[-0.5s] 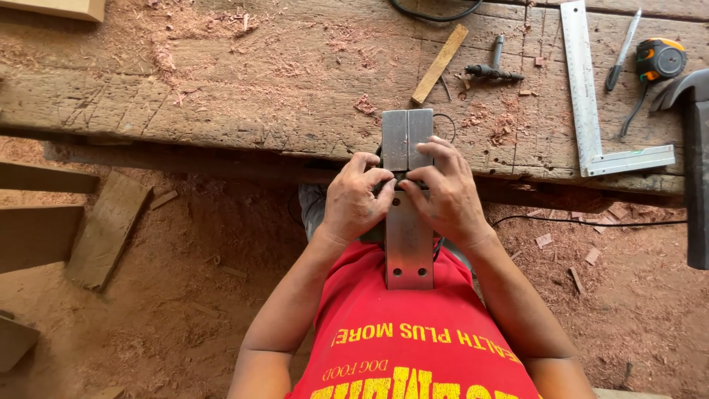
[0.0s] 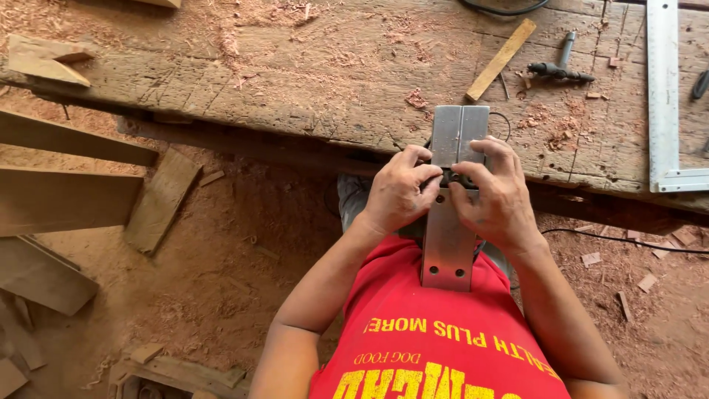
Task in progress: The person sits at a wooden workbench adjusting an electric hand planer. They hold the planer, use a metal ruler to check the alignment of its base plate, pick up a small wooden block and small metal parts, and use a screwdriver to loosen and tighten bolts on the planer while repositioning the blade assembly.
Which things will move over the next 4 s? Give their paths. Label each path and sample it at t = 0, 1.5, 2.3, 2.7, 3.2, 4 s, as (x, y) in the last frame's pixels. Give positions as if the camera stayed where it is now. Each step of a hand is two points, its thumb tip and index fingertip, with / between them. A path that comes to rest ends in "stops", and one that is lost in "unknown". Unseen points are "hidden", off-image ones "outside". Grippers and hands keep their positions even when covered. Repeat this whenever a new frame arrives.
right hand: (455, 185)/(461, 172) (465, 173)/(469, 168) (459, 170)/(467, 170) (461, 173)/(462, 169) (462, 170)/(465, 168) (452, 172)/(461, 168)

